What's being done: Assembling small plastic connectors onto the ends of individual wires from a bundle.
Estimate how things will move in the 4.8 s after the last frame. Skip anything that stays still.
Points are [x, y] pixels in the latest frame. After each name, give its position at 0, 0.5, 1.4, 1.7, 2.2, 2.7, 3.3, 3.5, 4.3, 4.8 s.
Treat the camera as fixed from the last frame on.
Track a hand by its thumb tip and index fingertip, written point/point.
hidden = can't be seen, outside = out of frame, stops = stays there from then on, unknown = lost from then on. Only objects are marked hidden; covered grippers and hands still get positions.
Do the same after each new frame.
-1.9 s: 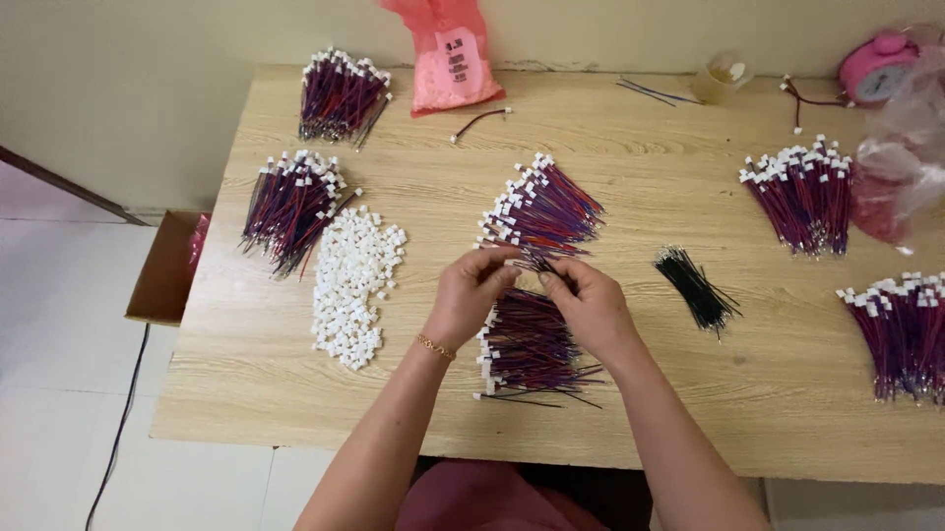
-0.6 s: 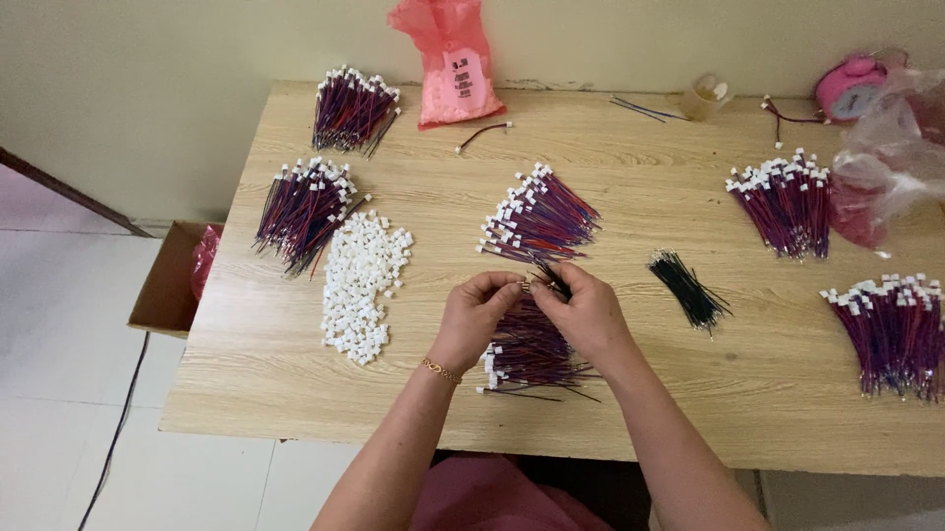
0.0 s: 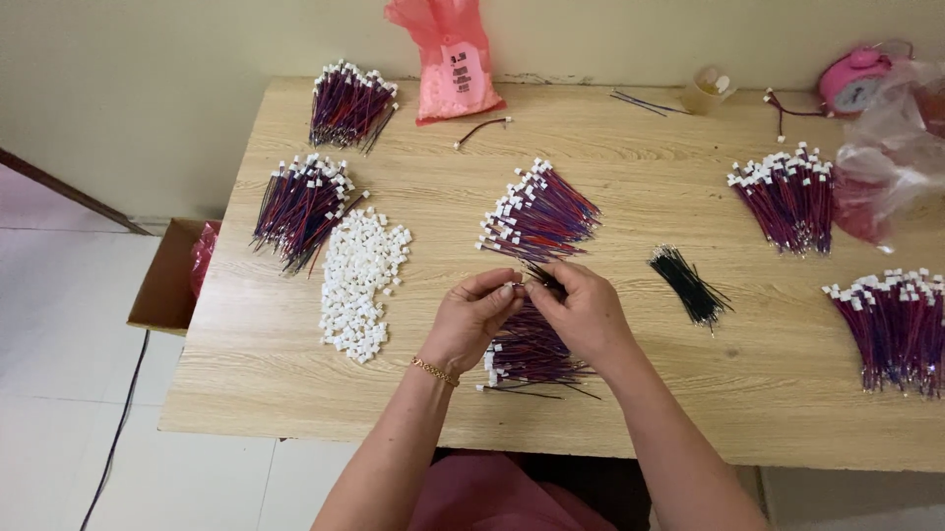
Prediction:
small bunch of black wires: [548, 280] [539, 281] [568, 253] [557, 257] [545, 278] [554, 276] [544, 282] [546, 280] [541, 282] [577, 258]
red and blue wires with white connector: hidden [518, 253] [519, 245] [515, 242] [521, 270] [524, 284] [521, 285] [522, 286] stops
left hand: [510, 291]/[511, 272] [516, 293]/[515, 274] [486, 249]/[483, 236] [484, 253]/[486, 244] [512, 273]/[511, 262] [515, 288]/[519, 274] [507, 277]/[517, 273] [509, 280]/[518, 274] [515, 285]/[522, 283] [494, 280]/[497, 275]
right hand: [527, 285]/[531, 274] [523, 287]/[534, 281] [563, 260]/[561, 263] [548, 263]/[545, 258] [534, 281]/[531, 277] [542, 280]/[543, 274] [536, 286]/[538, 275] [534, 284]/[541, 274] [529, 284]/[535, 279] [566, 253]/[559, 265]

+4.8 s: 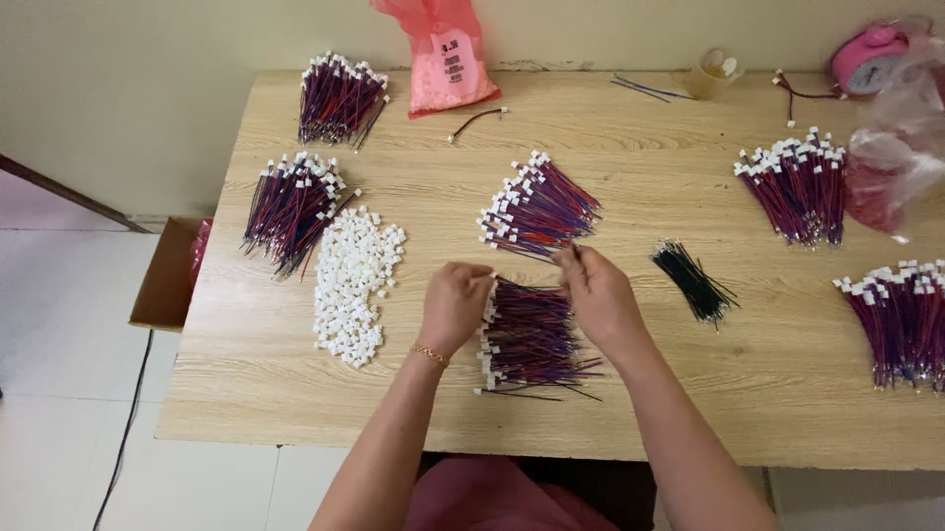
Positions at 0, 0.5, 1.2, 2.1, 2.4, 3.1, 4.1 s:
small bunch of black wires: [576, 260] [565, 264] [555, 271] [549, 285] [548, 284] [536, 297] [565, 273]
red and blue wires with white connector: [518, 251] [522, 245] [523, 259] [518, 284] [517, 285] [516, 299] [528, 291]
left hand: [491, 281]/[494, 275] [497, 252]/[496, 243] [508, 260]/[509, 251] [503, 273]/[513, 272] [501, 272]/[513, 271] [508, 288]/[515, 288] [501, 276]/[501, 269]
right hand: [564, 255]/[557, 266] [556, 271]/[553, 273] [545, 279]/[543, 268] [529, 288]/[535, 278] [526, 289]/[532, 280] [517, 296]/[527, 290] [558, 273]/[555, 274]

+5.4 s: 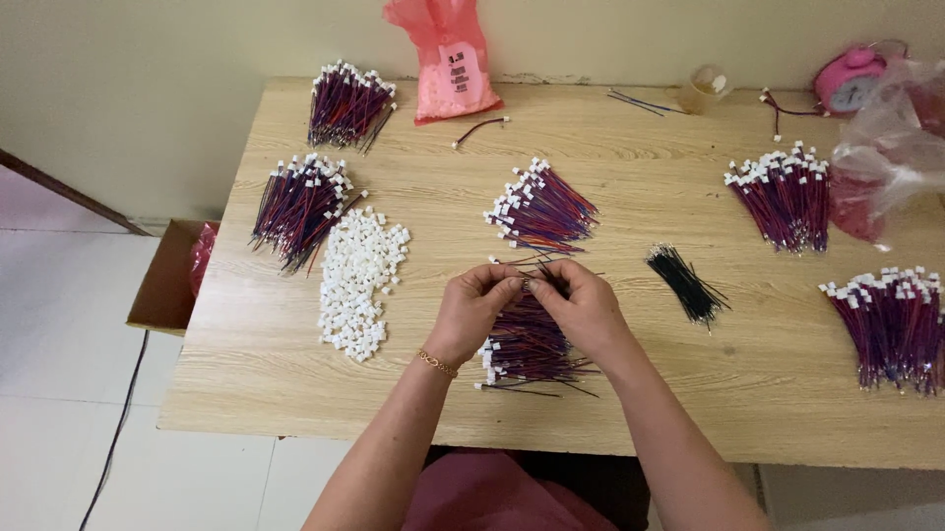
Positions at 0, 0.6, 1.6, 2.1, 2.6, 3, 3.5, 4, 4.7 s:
small bunch of black wires: [554, 279] [554, 280] [545, 290] [537, 295] [573, 260] [559, 271] [559, 273] [552, 285] [553, 280]
left hand: [520, 280]/[522, 275] [511, 283]/[514, 270] [517, 291]/[520, 275] [511, 305]/[510, 285] [502, 282]/[499, 270] [488, 281]/[500, 278] [483, 275]/[490, 269] [518, 281]/[521, 269] [508, 281]/[506, 261]
right hand: [536, 286]/[535, 278] [537, 281]/[540, 274] [528, 289]/[535, 283] [526, 299]/[527, 295] [567, 257]/[566, 258] [547, 271]/[547, 268] [549, 273]/[544, 267] [537, 283]/[533, 281] [531, 287]/[535, 280]

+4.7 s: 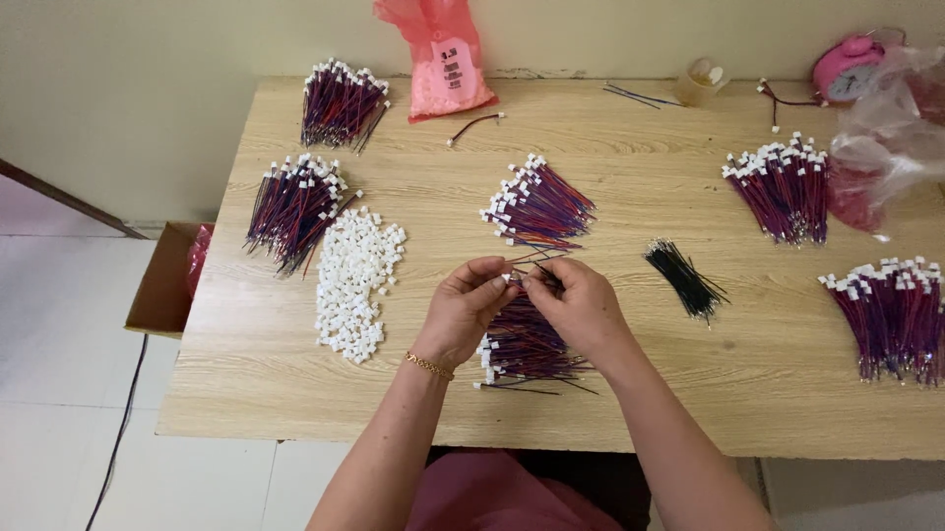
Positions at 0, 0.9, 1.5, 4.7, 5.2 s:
small bunch of black wires: [549, 279] [543, 285] [546, 281] hidden [577, 285]
red and blue wires with white connector: [517, 280] [519, 286] [521, 289] [504, 247] [539, 273]
left hand: [504, 281]/[502, 260] [512, 286]/[506, 270] [517, 291]/[511, 276] [488, 252]/[491, 244] [511, 269]/[512, 259]
right hand: [527, 286]/[531, 279] [527, 286]/[535, 284] [527, 285]/[532, 283] [793, 523]/outside [568, 289]/[562, 280]

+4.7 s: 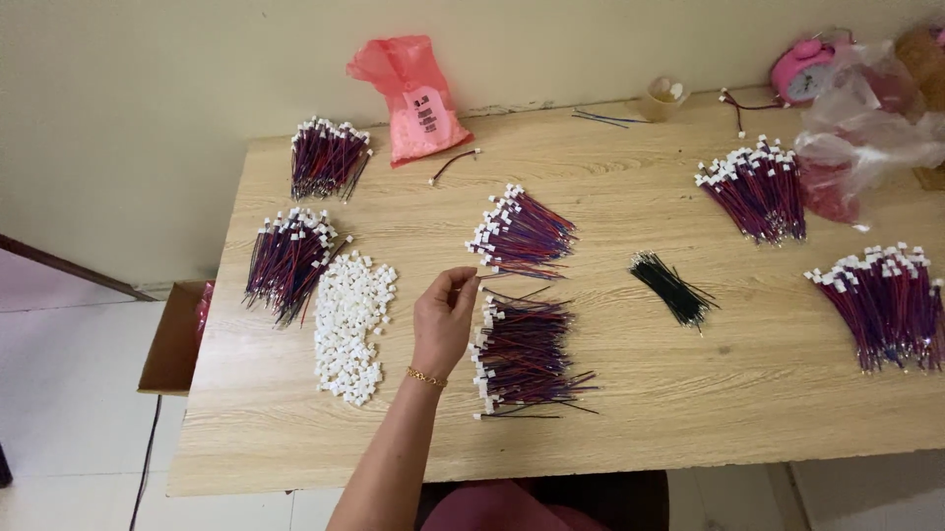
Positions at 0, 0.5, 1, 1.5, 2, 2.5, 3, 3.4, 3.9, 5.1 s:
small bunch of black wires: hidden [554, 309] [542, 312] [539, 307] [538, 309] [533, 315] [601, 283] [576, 297] [576, 301] [548, 315]
red and blue wires with white connector: [481, 279] [515, 300] [516, 305] [515, 309] [509, 312] [513, 317] [523, 318] hidden hidden hidden
red and blue wires with white connector: hidden hidden hidden hidden hidden hidden [522, 306] [544, 294] [542, 299] [517, 318]
left hand: [472, 283]/[474, 275] [493, 298]/[494, 288] [513, 314]/[515, 306] [508, 313]/[512, 306] [492, 313]/[502, 304] [501, 318]/[509, 309] [492, 330]/[495, 321] [538, 299]/[548, 297] [527, 305]/[536, 293] [507, 323]/[511, 308]
right hand: [724, 528]/outside [545, 314]/[540, 305] [526, 308]/[523, 303] [524, 314]/[523, 312] [520, 319]/[522, 314] [517, 319]/[519, 315] [592, 282]/[584, 284] [568, 301]/[565, 297] [565, 303]/[566, 297] [527, 323]/[530, 315]

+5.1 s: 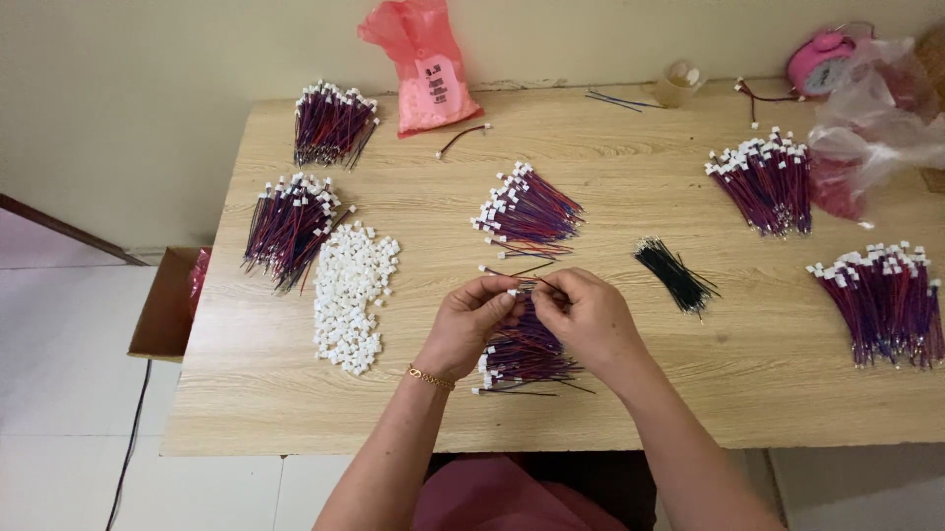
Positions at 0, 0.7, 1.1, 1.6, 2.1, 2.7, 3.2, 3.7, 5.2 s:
small bunch of black wires: [555, 291] [531, 304] hidden hidden hidden hidden hidden hidden hidden
red and blue wires with white connector: [515, 273] [515, 273] [514, 274] [506, 273] [502, 276] [507, 287] [508, 289] [511, 292] [515, 285]
left hand: [512, 298]/[517, 283] [506, 313]/[509, 299] [480, 275]/[488, 264] [482, 271]/[487, 265] [471, 271]/[478, 263] [493, 292]/[498, 283] [491, 293]/[497, 283] [495, 295]/[500, 287] [491, 306]/[492, 299]
right hand: [533, 298]/[537, 290] [522, 303]/[520, 302] [528, 295]/[527, 293] [528, 286]/[528, 280] [532, 283]/[530, 278] [521, 293]/[522, 289] [520, 292]/[521, 293] [521, 296]/[524, 296] [524, 294]/[524, 286]

